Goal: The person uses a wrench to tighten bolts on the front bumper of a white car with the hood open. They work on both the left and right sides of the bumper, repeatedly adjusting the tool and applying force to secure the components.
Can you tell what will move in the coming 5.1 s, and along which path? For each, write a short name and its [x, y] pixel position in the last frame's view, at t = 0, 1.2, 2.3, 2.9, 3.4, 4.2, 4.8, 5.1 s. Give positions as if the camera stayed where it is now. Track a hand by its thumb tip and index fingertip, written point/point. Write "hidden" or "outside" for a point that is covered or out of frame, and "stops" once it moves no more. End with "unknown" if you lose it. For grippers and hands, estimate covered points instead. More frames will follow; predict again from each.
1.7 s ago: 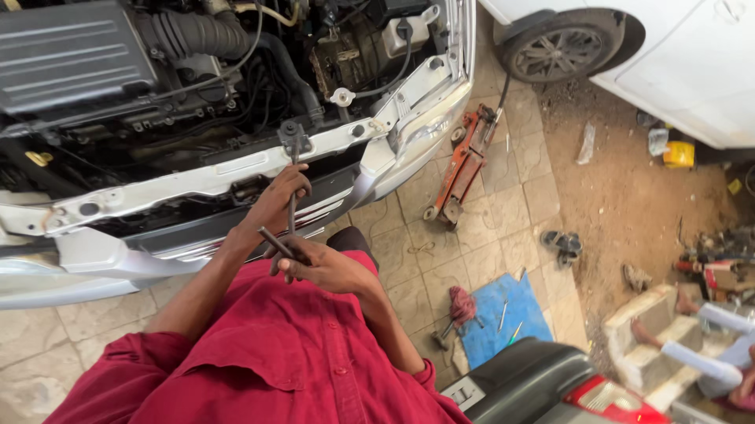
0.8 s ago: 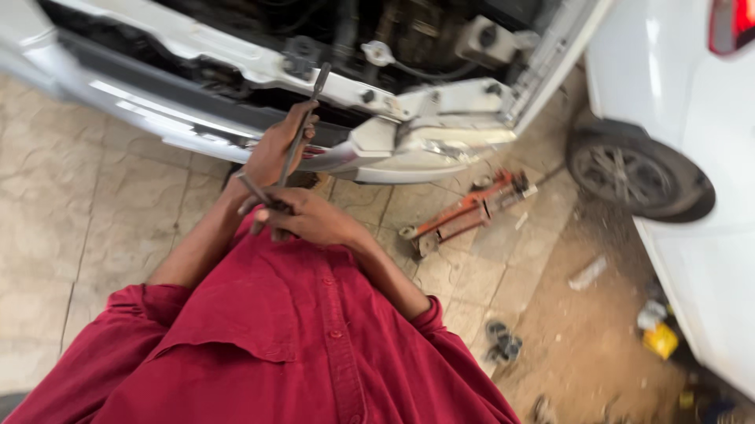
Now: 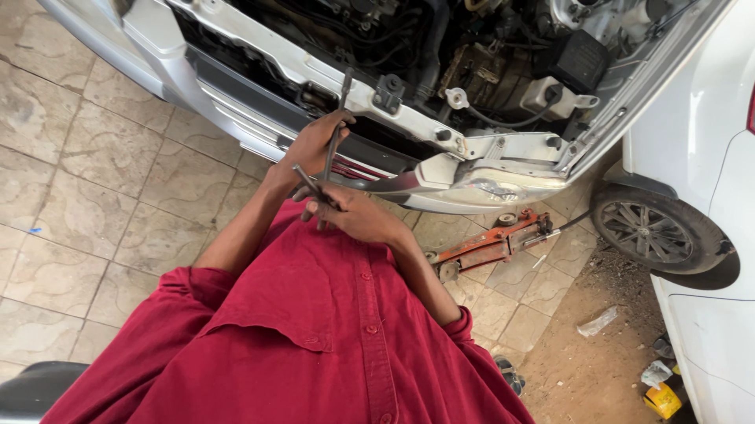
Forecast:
metal T-handle socket wrench: [333, 147] [302, 104] [390, 96] [379, 89] [393, 82] [374, 65] [383, 43] [376, 44]
left hand: [348, 133]/[351, 119] [309, 84]/[314, 77] [362, 109]/[370, 102] [359, 116]/[368, 104] [362, 113]/[369, 97] [357, 15]/outside outside outside
right hand: [309, 205]/[297, 198] [283, 123]/[285, 130] [401, 59]/[404, 77] [363, 71]/[378, 63] [394, 35]/[409, 58] [395, 41]/[413, 34] [405, 20]/[395, 14] [404, 10]/[392, 8]

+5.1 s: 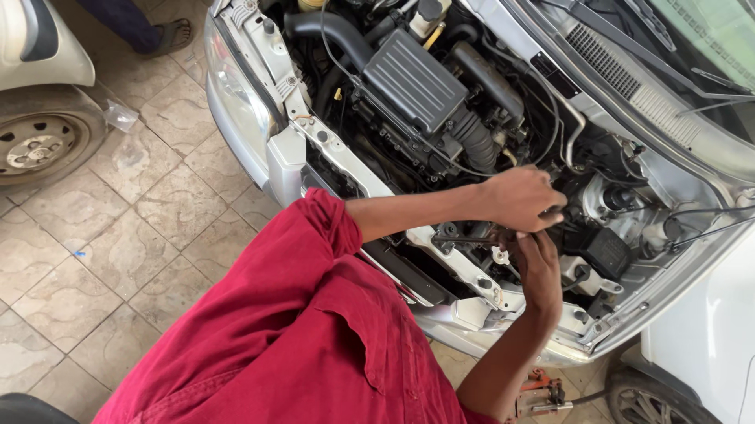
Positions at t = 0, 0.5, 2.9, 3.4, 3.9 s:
metal T-handle socket wrench: [490, 239] [519, 236] hidden [499, 242] [513, 276]
left hand: [560, 219]/[551, 206] [560, 246]/[544, 232] unknown
right hand: [523, 232]/[512, 226] [510, 239]/[508, 235] unknown

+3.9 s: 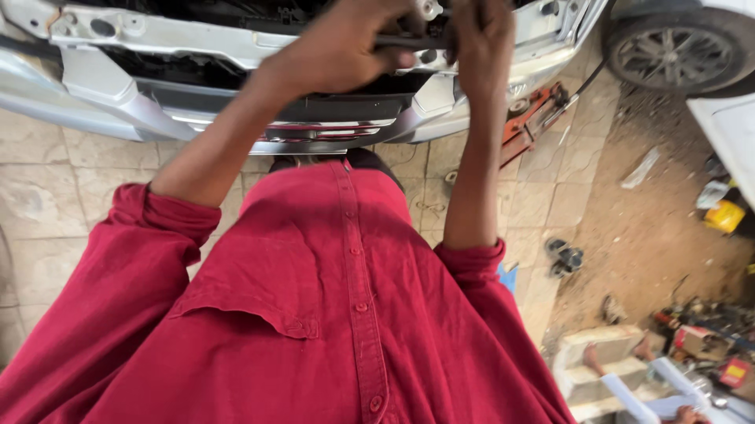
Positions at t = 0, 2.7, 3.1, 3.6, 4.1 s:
metal T-handle socket wrench: [419, 42] [599, 51] [629, 45] [649, 42] [663, 36]
left hand: [410, 59]/[409, 31] outside/[553, 28] outside outside outside
right hand: [459, 2]/[452, 27] [637, 33]/[636, 29] [619, 47]/[643, 52] [640, 44]/[656, 69] [685, 33]/[676, 42]

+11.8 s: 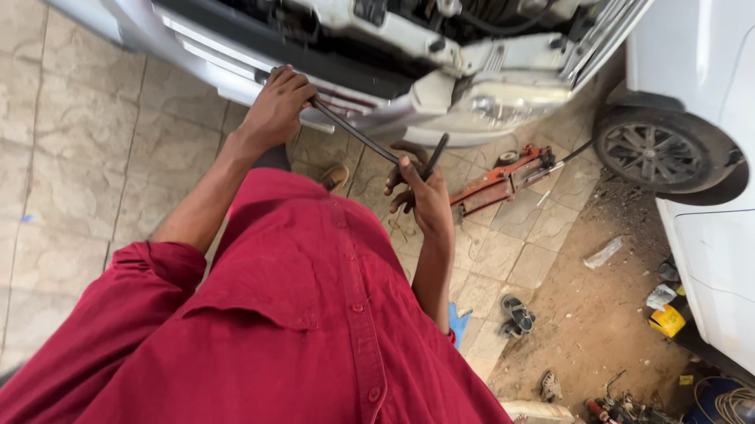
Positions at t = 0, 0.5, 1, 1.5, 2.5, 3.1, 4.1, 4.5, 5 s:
metal T-handle socket wrench: [366, 140] [306, 87] [409, 65] outside outside outside outside outside outside
left hand: [301, 105]/[309, 102] [270, 31]/[285, 19] outside outside outside outside outside outside outside
right hand: [403, 160]/[394, 148] [329, 117]/[326, 102] [407, 119]/[413, 103] [466, 5]/outside outside outside outside outside outside

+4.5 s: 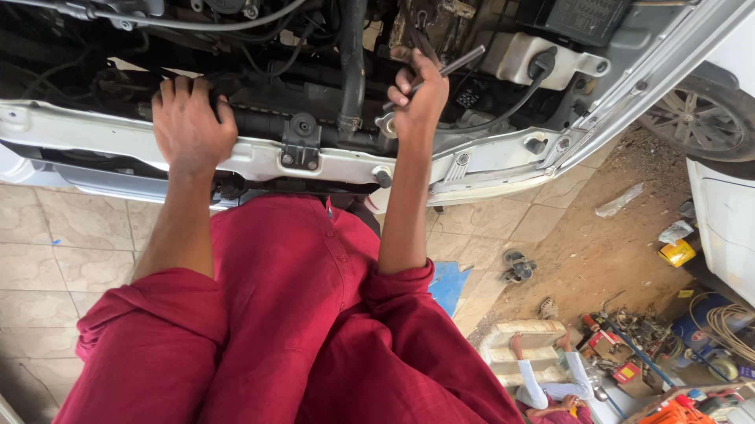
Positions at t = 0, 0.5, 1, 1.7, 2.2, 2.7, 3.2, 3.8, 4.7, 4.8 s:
metal T-handle socket wrench: [422, 49] [414, 53] [473, 97] [498, 136] [481, 159] [441, 176] [285, 191] [175, 204] [12, 181] outside
left hand: [222, 101]/[203, 91] [223, 104]/[206, 95] [216, 97]/[201, 91] [213, 103]/[198, 92] [226, 98]/[213, 86] [230, 101]/[219, 88] [206, 89]/[198, 67] [187, 90]/[174, 59] [37, 274]/[44, 272] [14, 246]/[26, 249]
right hand: [416, 57]/[412, 45] [425, 73]/[418, 61] [488, 138]/[488, 108] [495, 180]/[503, 147] [485, 207]/[493, 166] [439, 241]/[456, 186] [301, 274]/[303, 231] [193, 296]/[196, 261] [85, 255]/[62, 226] [59, 255]/[34, 225]

